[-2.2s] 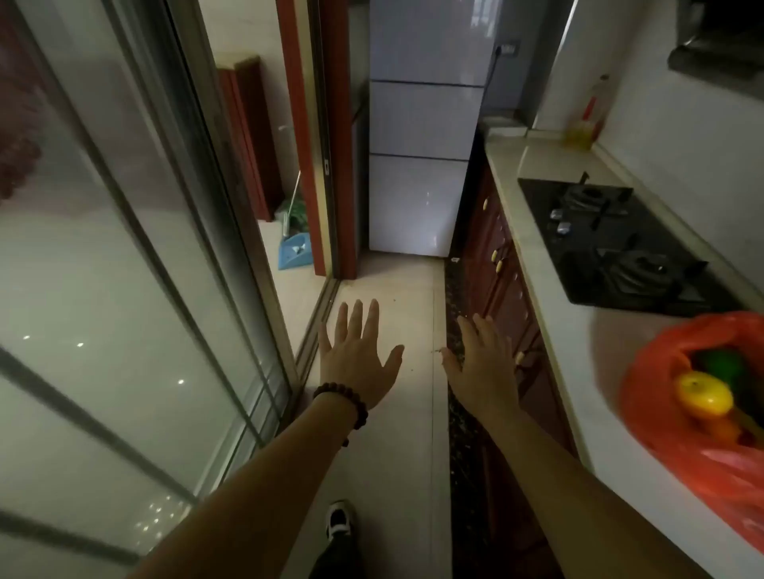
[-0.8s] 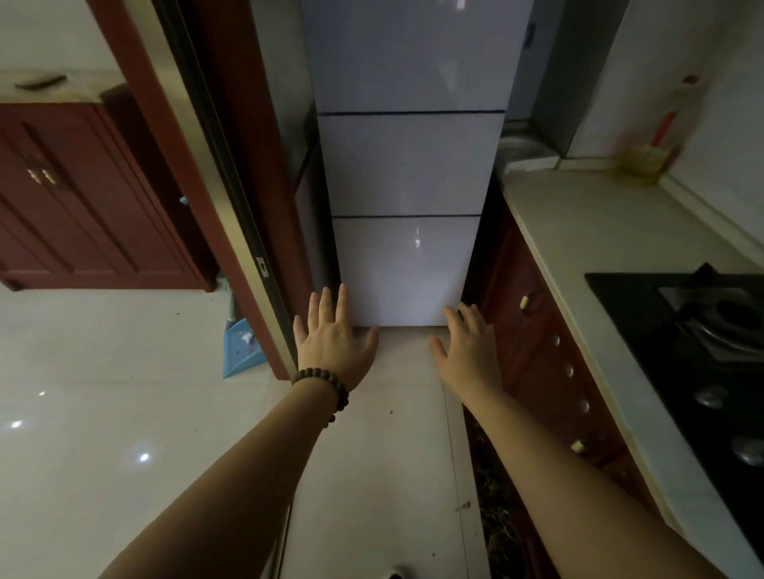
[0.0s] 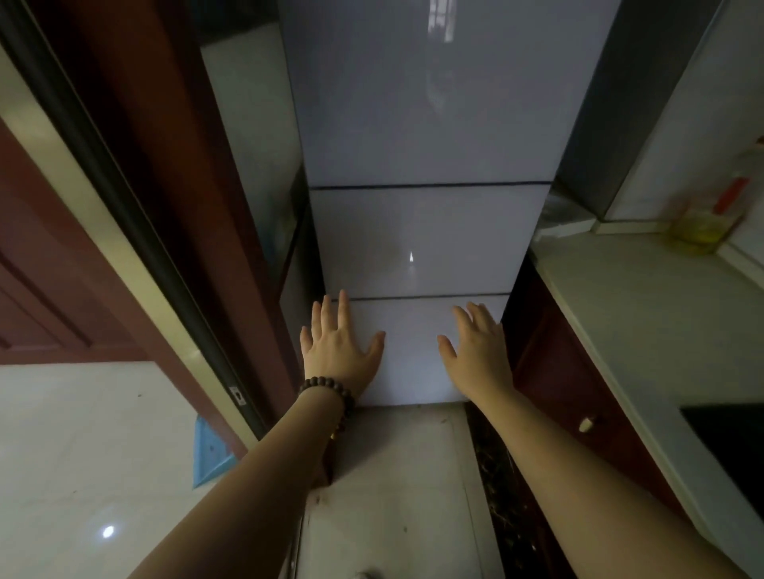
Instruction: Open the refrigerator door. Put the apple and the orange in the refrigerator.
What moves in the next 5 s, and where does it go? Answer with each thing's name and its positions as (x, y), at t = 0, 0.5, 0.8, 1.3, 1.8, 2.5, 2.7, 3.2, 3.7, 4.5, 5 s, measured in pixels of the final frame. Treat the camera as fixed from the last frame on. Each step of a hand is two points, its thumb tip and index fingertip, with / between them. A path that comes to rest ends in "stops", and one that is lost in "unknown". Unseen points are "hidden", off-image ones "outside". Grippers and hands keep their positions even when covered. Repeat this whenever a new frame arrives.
upper refrigerator door: (442, 86) (442, 86) (442, 86) (445, 6) (443, 2) (502, 6) (563, 23) outside outside outside outside
left hand: (380, 326)/(338, 286) (369, 227)/(333, 195) (367, 172)/(310, 144) (348, 133)/(301, 118) (341, 157)/(301, 145) (426, 236)/(395, 242) (502, 276)/(468, 268) (592, 270)/(533, 164) (712, 290)/(708, 208) outside outside
right hand: (442, 336)/(456, 307) (413, 247)/(425, 225) (414, 214)/(425, 192) (436, 210)/(448, 185) (435, 221)/(447, 191) (511, 305)/(528, 265) (583, 364)/(603, 318) (723, 421)/(761, 368) outside outside outside

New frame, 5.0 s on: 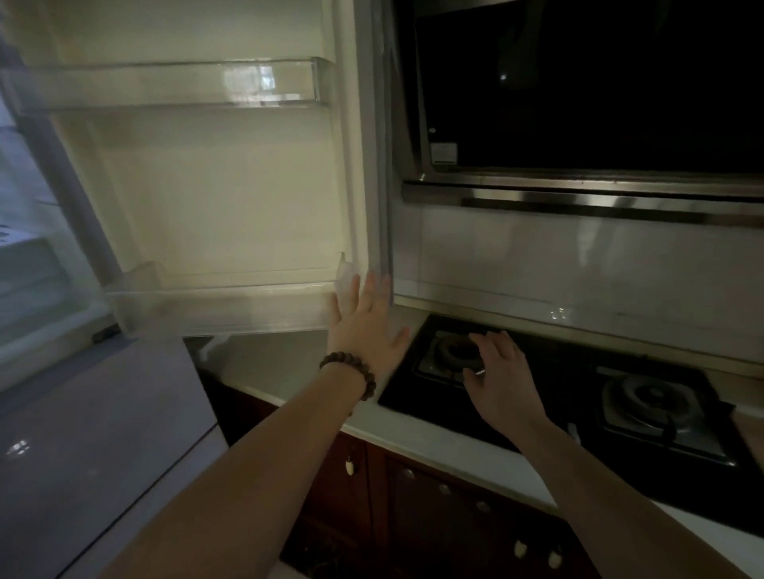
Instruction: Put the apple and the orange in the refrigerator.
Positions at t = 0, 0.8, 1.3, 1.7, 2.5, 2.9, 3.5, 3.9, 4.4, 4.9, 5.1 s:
left hand: (408, 321)/(384, 270) outside outside outside outside outside outside outside outside outside outside
right hand: (465, 365)/(474, 329) outside outside outside outside outside outside outside outside outside/(726, 553) outside/(571, 544)

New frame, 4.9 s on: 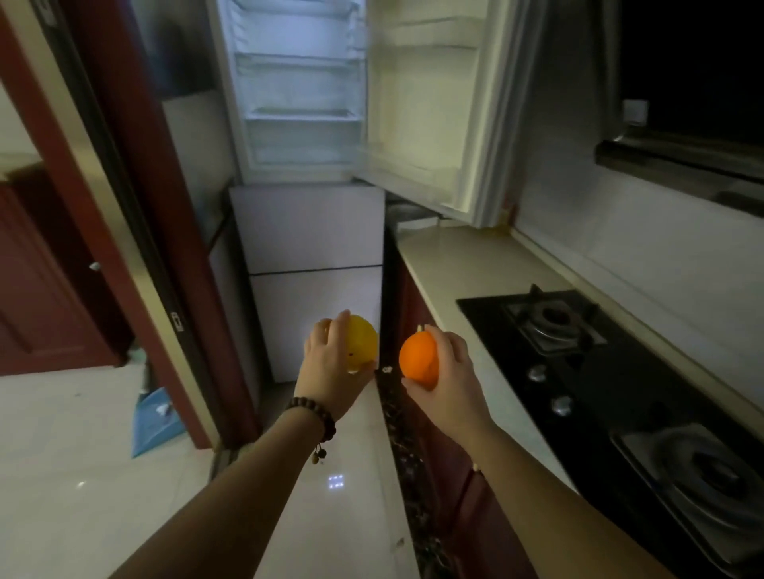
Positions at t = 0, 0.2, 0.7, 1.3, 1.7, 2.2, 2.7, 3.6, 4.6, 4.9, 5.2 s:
yellow-green apple: (353, 343) (313, 293) (294, 233) (302, 166) (283, 136) (272, 110) (274, 95) (270, 102) stops
orange: (423, 358) (374, 301) (337, 235) (334, 168) (316, 143) (293, 106) (297, 93) (287, 102) stops
left hand: (374, 361)/(345, 308) (333, 307)/(306, 265) (310, 240)/(286, 209) (317, 171)/(294, 147) (295, 143)/(275, 119) (280, 117)/(263, 91) (282, 101)/(264, 84) (273, 108)/(261, 91) (278, 94)/(260, 80) (284, 96)/(268, 82) (282, 108)/(269, 96)
right hand: (401, 376)/(430, 321) (354, 317)/(378, 269) (322, 246)/(340, 213) (324, 179)/(335, 150) (306, 151)/(317, 127) (285, 115)/(294, 92) (292, 100)/(298, 82) (287, 110)/(287, 92) (286, 100)/(293, 86) (287, 99)/(294, 87) (293, 110)/(301, 100)

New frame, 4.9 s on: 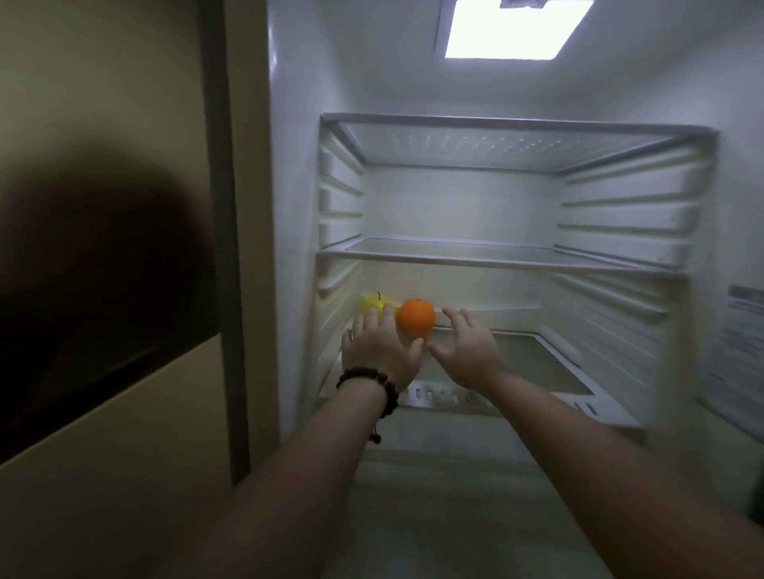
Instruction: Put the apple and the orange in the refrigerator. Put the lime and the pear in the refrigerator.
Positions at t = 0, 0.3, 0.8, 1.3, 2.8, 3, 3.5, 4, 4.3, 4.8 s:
left hand: (420, 334)/(384, 297) (420, 411)/(384, 358) outside unknown
right hand: (425, 338)/(445, 305) (453, 409)/(476, 370) outside unknown

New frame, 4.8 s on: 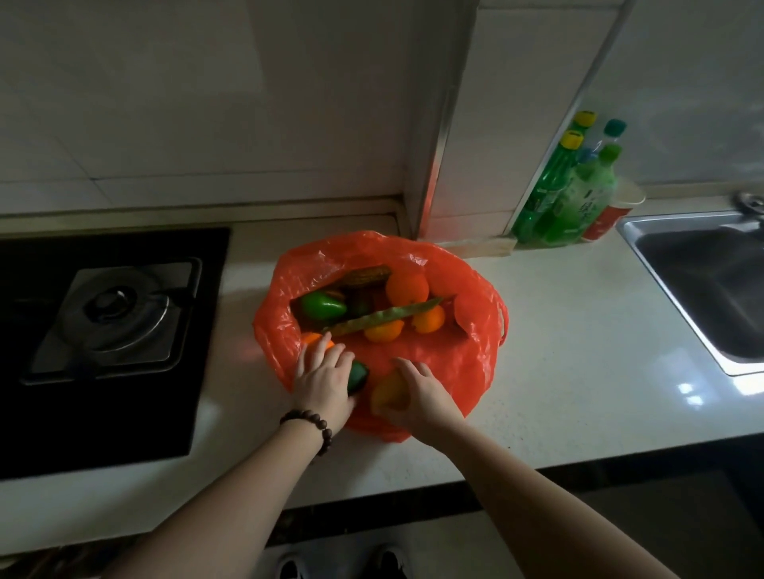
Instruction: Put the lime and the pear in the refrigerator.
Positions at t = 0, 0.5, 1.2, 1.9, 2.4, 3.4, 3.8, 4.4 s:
dark green lime: (352, 376) (291, 327) outside hidden hidden hidden hidden hidden
yellow-brown pear: (392, 392) (344, 324) outside hidden hidden hidden hidden hidden
left hand: (355, 386)/(354, 347) (307, 342)/(284, 302) outside unknown
right hand: (377, 405)/(392, 352) (327, 338)/(340, 285) outside unknown

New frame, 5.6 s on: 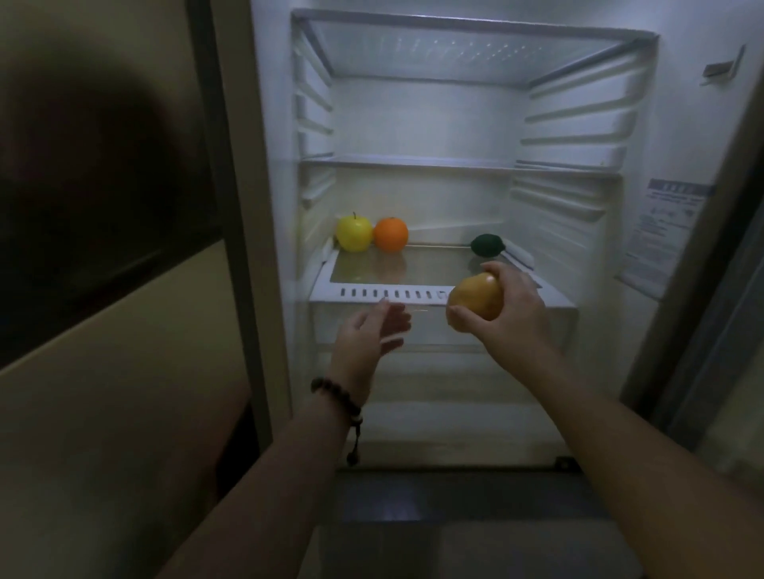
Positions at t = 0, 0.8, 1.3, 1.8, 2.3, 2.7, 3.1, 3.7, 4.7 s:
yellow-brown pear: (476, 300) (488, 307) (447, 287) (396, 302) (371, 347) (349, 339) (350, 335) (356, 341) (356, 341)
clear plastic crisper drawer: (439, 352) (441, 355) (444, 364) (450, 371) stops
left hand: (386, 302)/(404, 311) (351, 336)/(378, 364) (345, 359)/(379, 384) (367, 426)/(383, 451) (384, 417)/(348, 364) (386, 410)/(349, 363) (387, 407)/(349, 364) (379, 415)/(349, 348) unknown
right hand: (453, 305)/(482, 260) (465, 311)/(491, 270) (429, 286)/(454, 251) (382, 295)/(395, 280) (356, 346)/(365, 345) (352, 355)/(344, 319) (359, 361)/(347, 309) (369, 329)/(370, 298) unknown

